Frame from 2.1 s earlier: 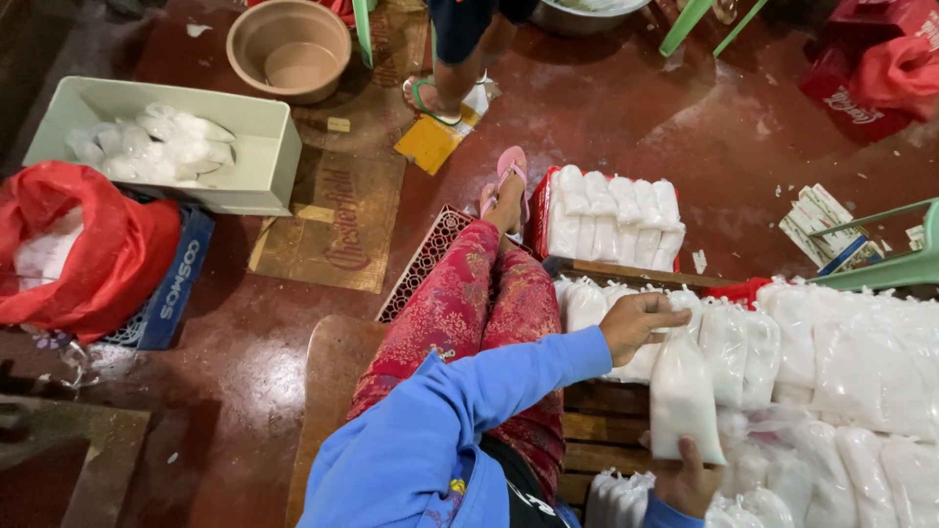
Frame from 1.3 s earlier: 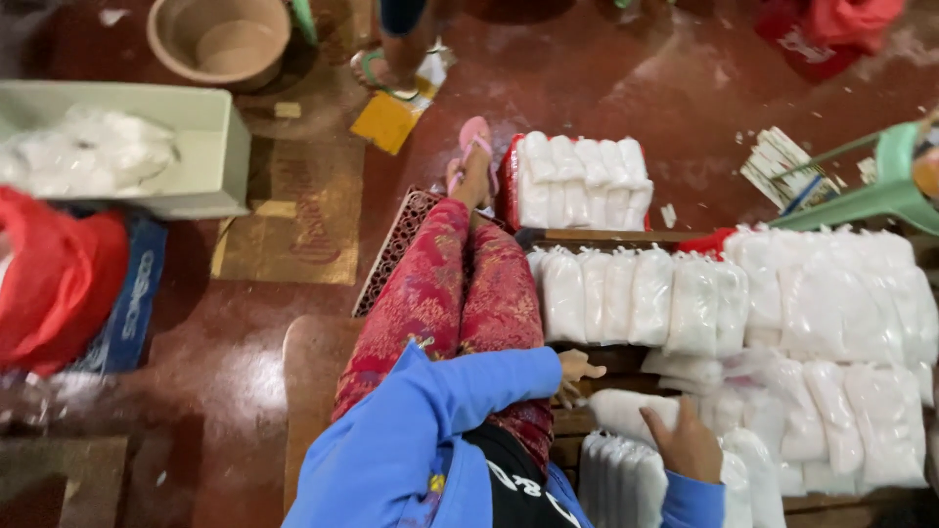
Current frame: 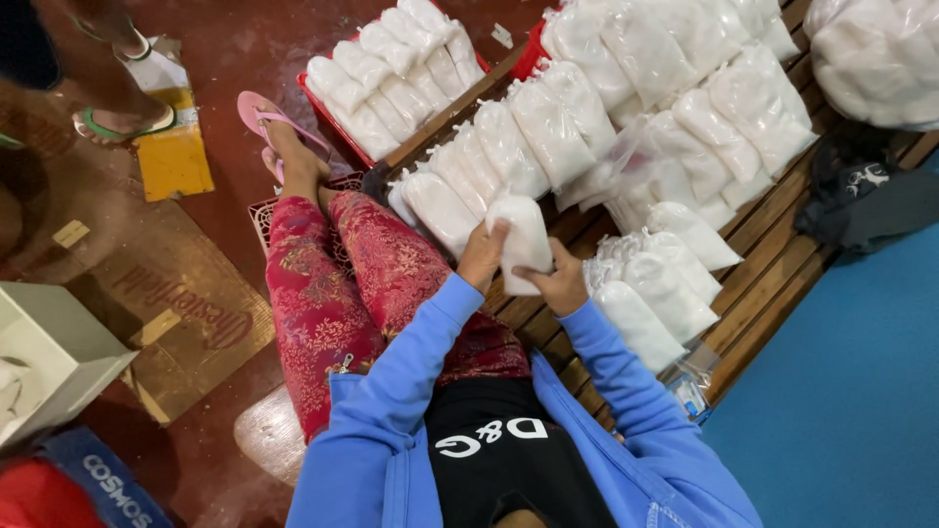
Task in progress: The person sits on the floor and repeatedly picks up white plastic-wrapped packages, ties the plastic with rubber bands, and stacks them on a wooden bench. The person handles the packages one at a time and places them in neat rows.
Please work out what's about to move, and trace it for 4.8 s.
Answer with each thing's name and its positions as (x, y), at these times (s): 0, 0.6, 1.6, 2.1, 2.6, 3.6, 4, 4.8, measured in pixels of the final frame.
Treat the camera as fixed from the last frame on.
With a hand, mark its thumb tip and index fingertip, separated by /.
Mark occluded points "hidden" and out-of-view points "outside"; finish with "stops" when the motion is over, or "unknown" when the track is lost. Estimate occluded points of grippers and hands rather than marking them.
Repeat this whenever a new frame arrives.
tied white plastic package: (521, 243) (508, 230) (515, 240) (518, 246) (518, 256) (507, 239) (505, 233) (702, 201)
left hand: (508, 215)/(512, 209) (491, 219)/(485, 202) (502, 225)/(487, 207) (534, 244)/(513, 211) (509, 224)/(502, 206) (503, 226)/(479, 200) (504, 226)/(470, 191) (501, 260)/(504, 244)
right hand: (511, 270)/(530, 241) (559, 245)/(566, 211) (570, 233)/(557, 229) (522, 270)/(534, 232) (517, 265)/(529, 252) (508, 288)/(519, 260) (519, 287)/(541, 244) (712, 228)/(730, 197)

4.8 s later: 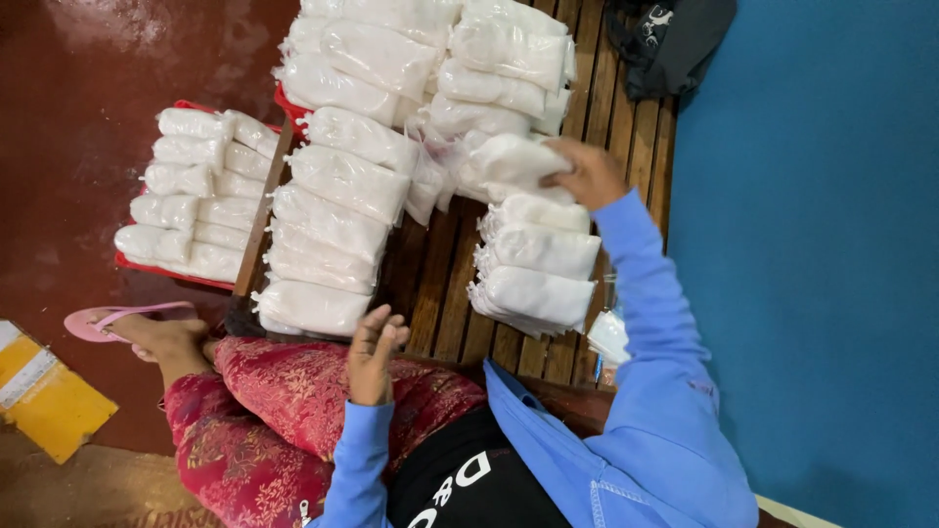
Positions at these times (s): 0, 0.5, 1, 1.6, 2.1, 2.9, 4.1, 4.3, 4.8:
tied white plastic package: (521, 161) (468, 255) (400, 299) (412, 296) (476, 231) (533, 164) stops
left hand: (389, 327)/(384, 308) (437, 288)/(410, 256) (395, 286)/(380, 267) (399, 288)/(380, 277) (375, 299)/(379, 277) (371, 316)/(373, 307) stops
right hand: (545, 179)/(540, 144) (482, 261)/(472, 230) (442, 278)/(431, 246) (420, 315)/(419, 272) (480, 235)/(491, 211) (532, 126)/(535, 138) (540, 189)/(542, 141) (544, 160)/(562, 101) (485, 176)/(504, 130)

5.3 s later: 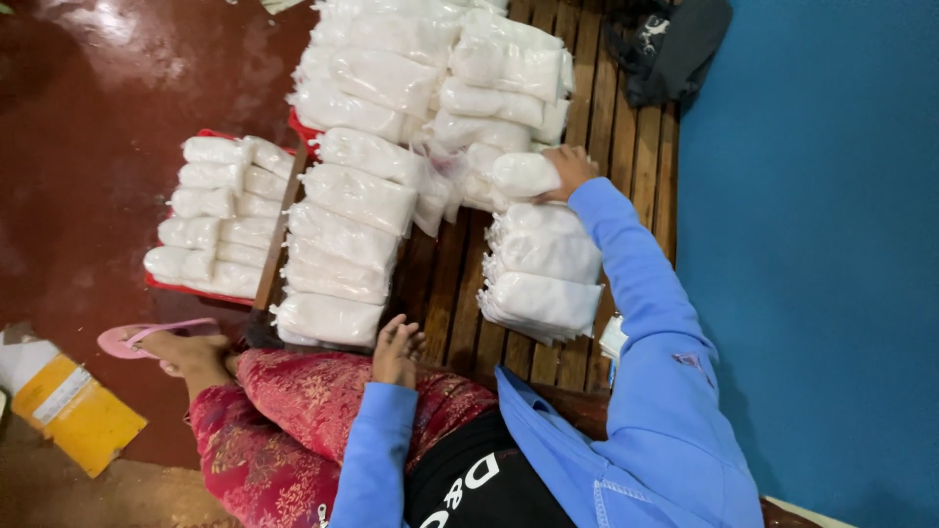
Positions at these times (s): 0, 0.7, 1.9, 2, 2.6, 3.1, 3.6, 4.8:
tied white plastic package: (525, 175) (404, 297) (399, 296) (403, 302) (450, 295) (544, 164) (542, 175) (531, 179)
left hand: (402, 323)/(401, 315) (412, 287)/(391, 282) (373, 285)/(355, 278) (399, 287)/(366, 283) (431, 291)/(402, 275) (414, 326)/(408, 318) (400, 324)/(396, 317) (397, 327)/(396, 320)
right hand: (530, 204)/(539, 153) (435, 302)/(440, 241) (458, 256)/(451, 249) (448, 301)/(446, 247) (448, 303)/(458, 271) (539, 143)/(553, 150) (552, 156)/(556, 136) (552, 152)/(557, 139)

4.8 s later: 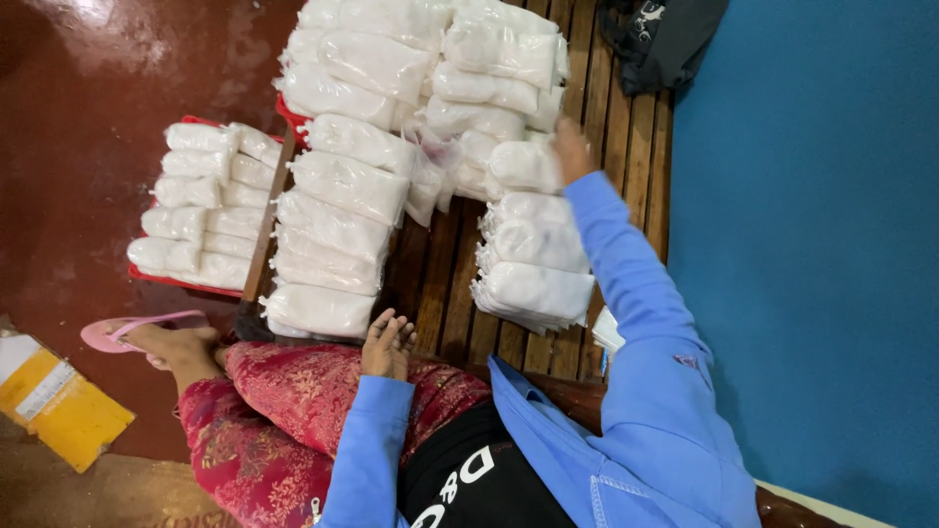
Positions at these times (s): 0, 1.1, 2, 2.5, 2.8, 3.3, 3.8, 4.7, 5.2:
tied white plastic package: (527, 166) (539, 166) (546, 161) stops
loose-topped plastic bag of white powder: (424, 191) (424, 191) (435, 183) (430, 265) (352, 312) (309, 305) (306, 301) (346, 276) (348, 278)
left hand: (394, 317)/(392, 310) (398, 316)/(395, 308) (394, 308)/(390, 300) (357, 302)/(328, 283) (363, 314)/(302, 262) (273, 286)/(257, 286) (268, 273)/(251, 268) (343, 260)/(331, 262) (317, 269)/(337, 278)
right hand: (547, 138)/(552, 125) (501, 191)/(515, 136) (454, 163)/(456, 162) (433, 224)/(435, 230) (344, 275)/(349, 279) (307, 249)/(308, 250) (277, 273)/(281, 266) (291, 226)/(300, 224) (333, 233)/(332, 239)

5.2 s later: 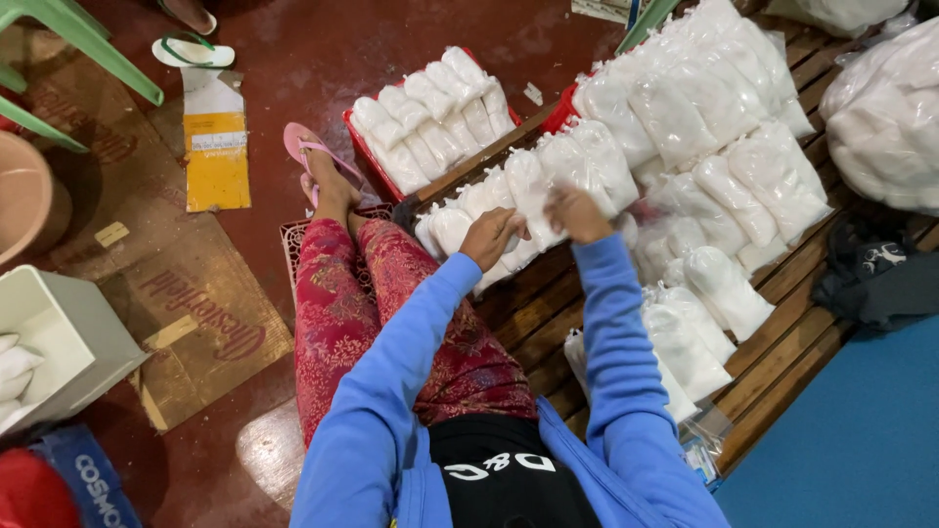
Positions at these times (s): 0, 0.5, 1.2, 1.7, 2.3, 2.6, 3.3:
loose-topped plastic bag of white powder: (516, 242) (511, 241) (505, 258) (511, 253) (522, 241) (517, 234) (495, 250)
left hand: (521, 217)/(522, 235) (522, 211)/(521, 228) (526, 245)/(521, 238) (524, 232)/(515, 227) (526, 230)/(521, 233) (531, 240)/(530, 236) (503, 226)/(501, 225)
right hand: (549, 203)/(545, 207) (573, 169)/(572, 170) (525, 234)/(537, 238) (544, 233)/(549, 243) (515, 194)/(516, 196) (476, 211)/(477, 210) (499, 237)/(506, 221)

